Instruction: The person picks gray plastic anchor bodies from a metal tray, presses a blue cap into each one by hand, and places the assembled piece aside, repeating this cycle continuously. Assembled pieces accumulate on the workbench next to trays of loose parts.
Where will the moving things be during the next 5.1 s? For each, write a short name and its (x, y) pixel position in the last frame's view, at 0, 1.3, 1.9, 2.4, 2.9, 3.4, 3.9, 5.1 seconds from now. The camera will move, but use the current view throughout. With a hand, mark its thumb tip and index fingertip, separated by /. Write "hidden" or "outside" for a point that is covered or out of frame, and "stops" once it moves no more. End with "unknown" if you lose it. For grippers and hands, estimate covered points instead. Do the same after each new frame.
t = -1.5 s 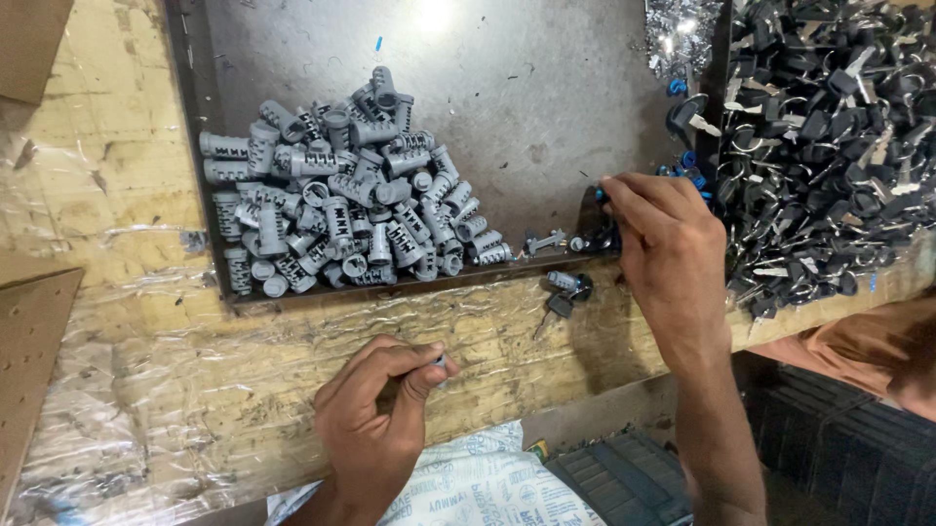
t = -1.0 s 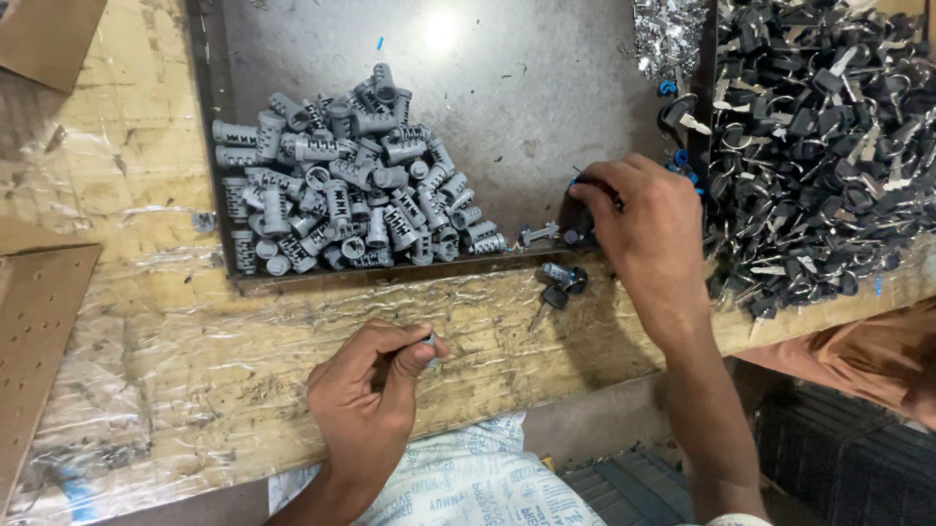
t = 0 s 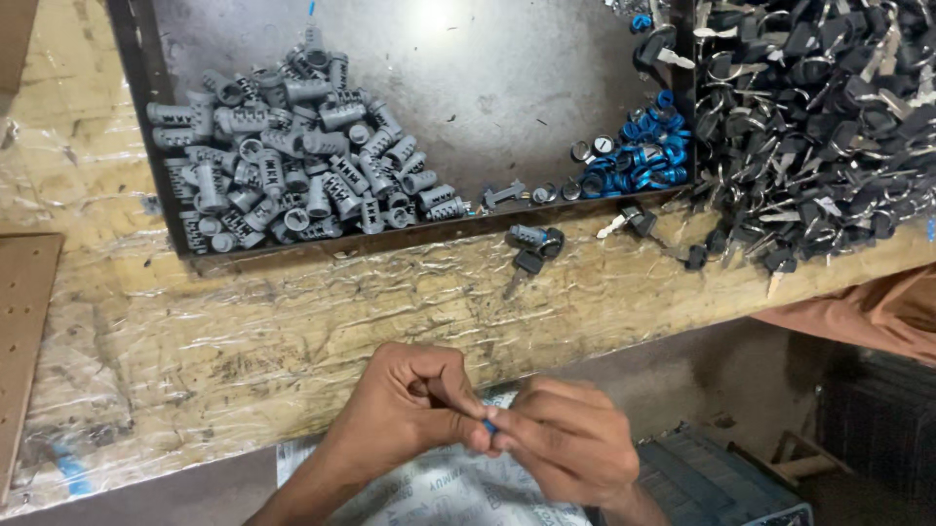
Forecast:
gray slotted cylinder: (484, 421) (390, 360) (441, 395) (542, 65) hidden hidden hidden hidden
blue cap: (491, 427) (396, 354) (446, 393) (545, 39) hidden hidden hidden hidden
black keys with attached lock cylinder: (534, 248) (500, 365) (462, 386) outside hidden hidden hidden hidden
left hand: (500, 436)/(483, 418) (384, 357)/(413, 355) (439, 387)/(444, 363) (408, 319)/(416, 317) (415, 323)/(413, 330) (443, 334)/(457, 333) (441, 320)/(457, 319) (418, 336)/(439, 342)
right hand: (493, 426)/(497, 401) (502, 342)/(487, 364) (473, 393)/(467, 391) outside outside (490, 283)/(490, 269) (479, 218)/(468, 207) (485, 347)/(481, 334)

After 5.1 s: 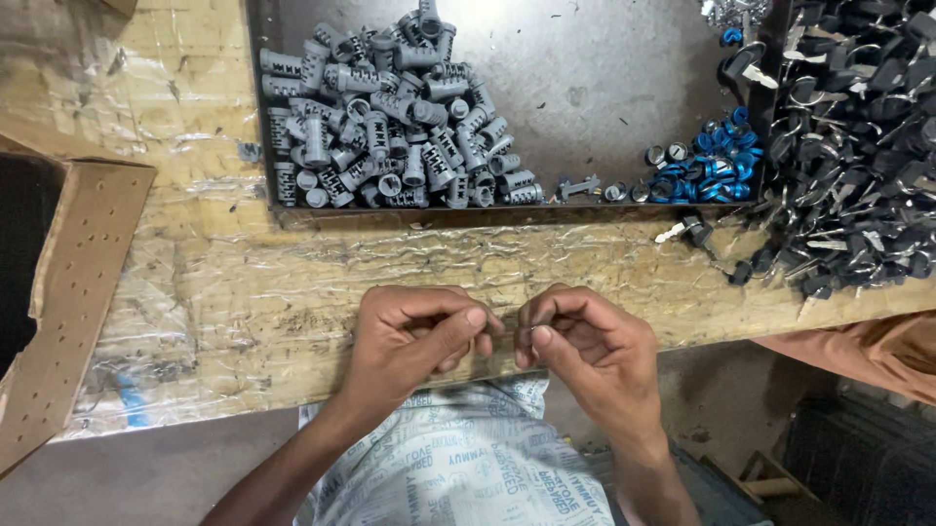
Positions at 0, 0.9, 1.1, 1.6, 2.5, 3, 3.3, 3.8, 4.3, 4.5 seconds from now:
left hand: (476, 315)/(494, 324) (470, 306)/(468, 313) (471, 299)/(469, 300) (487, 326)/(494, 322) (487, 310)/(489, 319) (477, 294)/(476, 296) (470, 294)/(468, 301) (492, 321)/(511, 321) (495, 336)/(513, 332) (504, 337)/(515, 334)
right hand: (536, 334)/(533, 321) outside outside (530, 346)/(526, 343) (566, 252)/(571, 246) outside outside (517, 334)/(531, 327) (521, 348)/(541, 333) (513, 345)/(529, 327)

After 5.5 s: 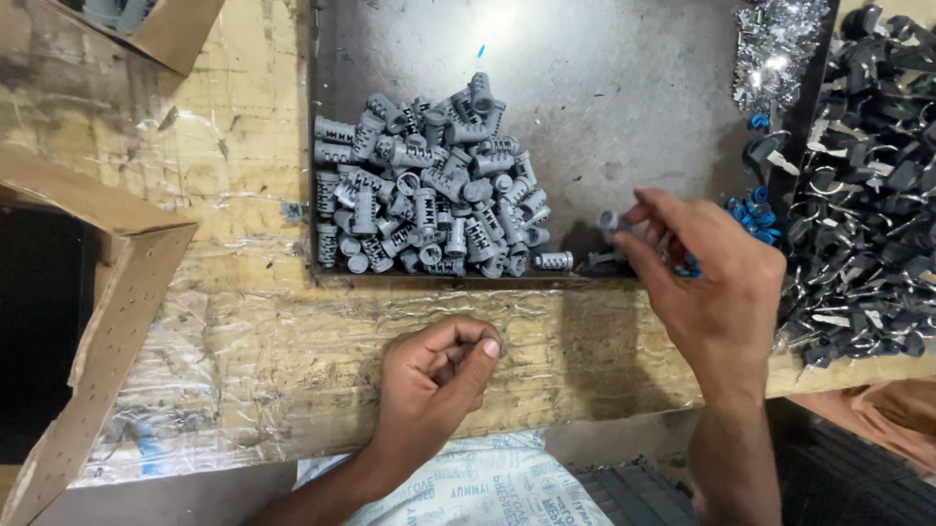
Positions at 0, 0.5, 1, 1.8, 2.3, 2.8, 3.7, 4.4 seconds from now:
gray slotted cylinder: (614, 224) (565, 402) (558, 421) (556, 431) (574, 423) (502, 364) (517, 372) (538, 444)
blue cap: hidden hidden hidden hidden hidden hidden (629, 295) (579, 460)
left hand: (493, 350)/(498, 355) (544, 393)/(544, 413) (549, 417)/(543, 422) (536, 443)/(518, 441) (587, 465)/(572, 429) (492, 356)/(496, 346) (510, 365)/(515, 354) (555, 466)/(559, 460)
right hand: (616, 234)/(627, 189) (560, 406)/(580, 382) (550, 420)/(571, 396) (547, 436)/(564, 410) (557, 417)/(586, 403) (690, 244)/(703, 228) (618, 294)/(624, 286) (536, 463)/(574, 458)

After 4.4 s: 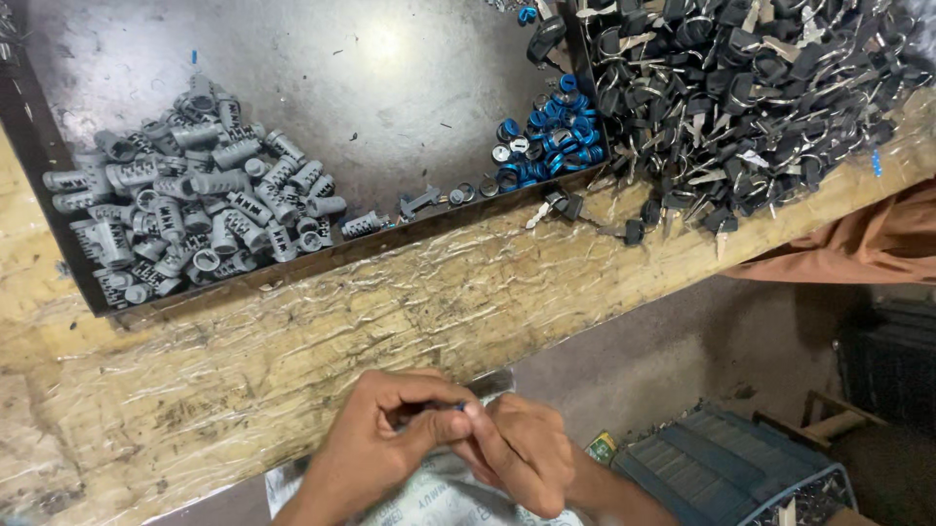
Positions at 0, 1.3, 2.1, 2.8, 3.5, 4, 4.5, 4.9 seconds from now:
gray slotted cylinder: (448, 408) (378, 356) (412, 349) (376, 301) (369, 296) stops
blue cap: (462, 406) (387, 351) (419, 349) (396, 299) (389, 293) stops
pair of black-headed keys: (560, 206) (444, 316) (425, 336) (421, 292) stops
left hand: (477, 424)/(485, 418) (390, 358)/(401, 345) (415, 355)/(423, 342) (384, 319)/(370, 304) (389, 365)/(412, 361) (366, 313)/(370, 316) (342, 311)/(359, 312) (379, 339)/(394, 337)
right hand: (458, 428)/(474, 408) (441, 333)/(456, 335) (441, 345)/(454, 351) (568, 91)/(579, 86) (416, 372)/(400, 351) outside (399, 127)/(400, 127) (429, 342)/(434, 345)

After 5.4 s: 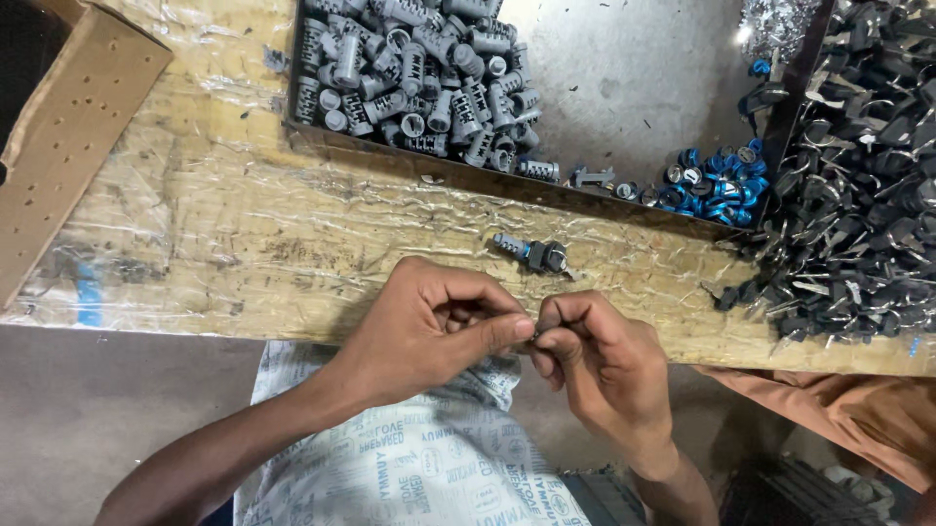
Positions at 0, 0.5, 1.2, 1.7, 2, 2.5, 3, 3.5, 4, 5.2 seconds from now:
gray slotted cylinder: (538, 169) (538, 169) (538, 169) (538, 169) (538, 169) (538, 169) (538, 169) (538, 169) (534, 179) (528, 336)
left hand: (523, 330)/(526, 333) (522, 340)/(523, 352) (515, 334)/(514, 333) (483, 295)/(476, 299) (495, 297)/(490, 299) (467, 283)/(472, 284) (486, 325)/(503, 327) (498, 314)/(510, 316) (476, 287)/(481, 290) (518, 324)/(512, 335)
right hand: (543, 327)/(545, 331) (537, 338)/(549, 333) (543, 331)/(536, 324) outside outside (506, 172)/(507, 173) (517, 331)/(533, 330) (521, 336)/(523, 307) (568, 202)/(575, 165) (520, 343)/(531, 311)

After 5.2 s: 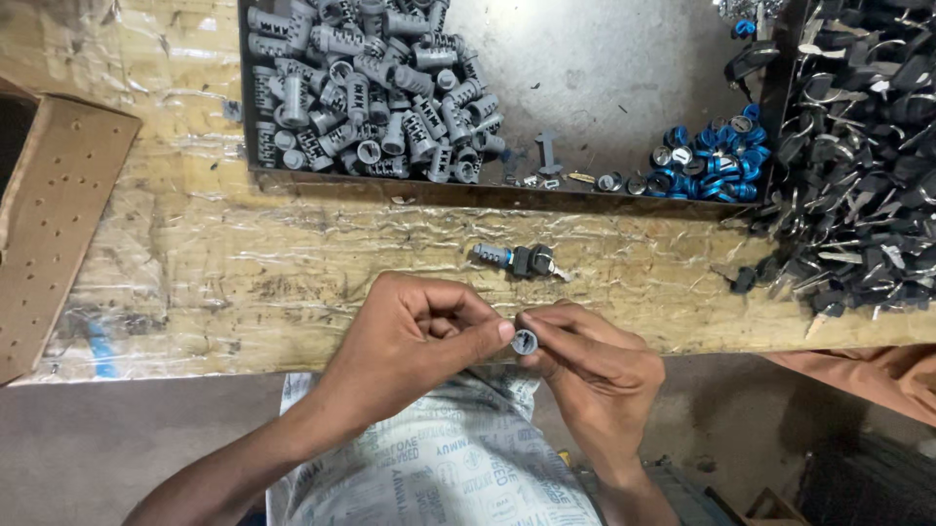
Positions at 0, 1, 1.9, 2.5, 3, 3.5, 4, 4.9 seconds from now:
gray slotted cylinder: (490, 253) (490, 253) (490, 253) (490, 253) (490, 253) (490, 253) (487, 299) (485, 275)
blue cap: (509, 259) (509, 259) (509, 259) (509, 259) (509, 259) (509, 259) (504, 300) (485, 287)
pair of black-headed keys: (535, 262) (535, 262) (535, 262) (535, 262) (535, 262) (535, 262) (551, 304) (478, 306)
gray slotted cylinder: (524, 342) (521, 342) (445, 285) (453, 293) (500, 396) (459, 326) (434, 312) (464, 320)
blue cap: hidden hidden hidden (603, 166) (503, 401) (463, 323) (441, 309) hidden
left hand: (510, 331)/(508, 343) (532, 388)/(515, 336) (445, 291)/(442, 280) (450, 303)/(452, 289) (493, 402)/(491, 374) (468, 328)/(474, 313) (429, 314)/(450, 303) (481, 339)/(481, 345)
right hand: (521, 349)/(527, 316) (521, 367)/(527, 324) (623, 124)/(626, 92) (606, 170)/(613, 167) (481, 437)/(508, 382) (579, 309)/(558, 285) (559, 306)/(561, 276) (471, 319)/(493, 319)

